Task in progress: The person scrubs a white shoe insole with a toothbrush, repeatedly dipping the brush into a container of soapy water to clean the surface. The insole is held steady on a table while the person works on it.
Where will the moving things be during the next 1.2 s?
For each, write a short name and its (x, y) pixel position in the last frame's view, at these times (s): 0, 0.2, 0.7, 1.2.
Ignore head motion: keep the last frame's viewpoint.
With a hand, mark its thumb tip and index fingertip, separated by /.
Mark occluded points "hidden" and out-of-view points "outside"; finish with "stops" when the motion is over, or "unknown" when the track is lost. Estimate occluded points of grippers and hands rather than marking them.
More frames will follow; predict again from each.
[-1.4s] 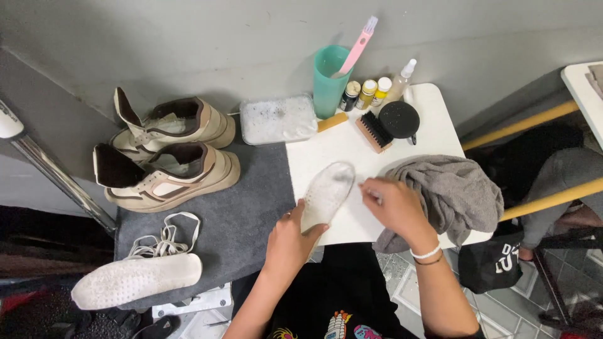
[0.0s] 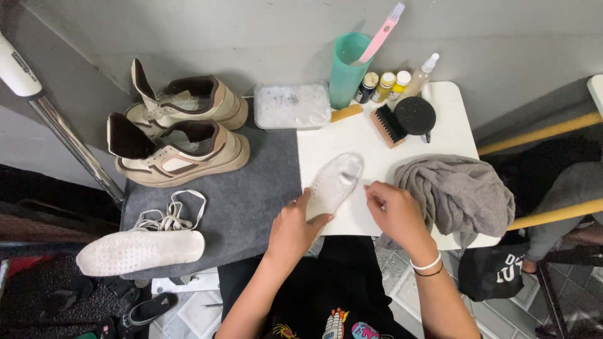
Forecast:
toothbrush with dark bristles: (363, 185) (364, 172) (370, 171) (363, 190)
right hand: (370, 198)/(368, 202) (371, 186)/(366, 187) (379, 184)/(376, 189) (366, 203)/(372, 212)

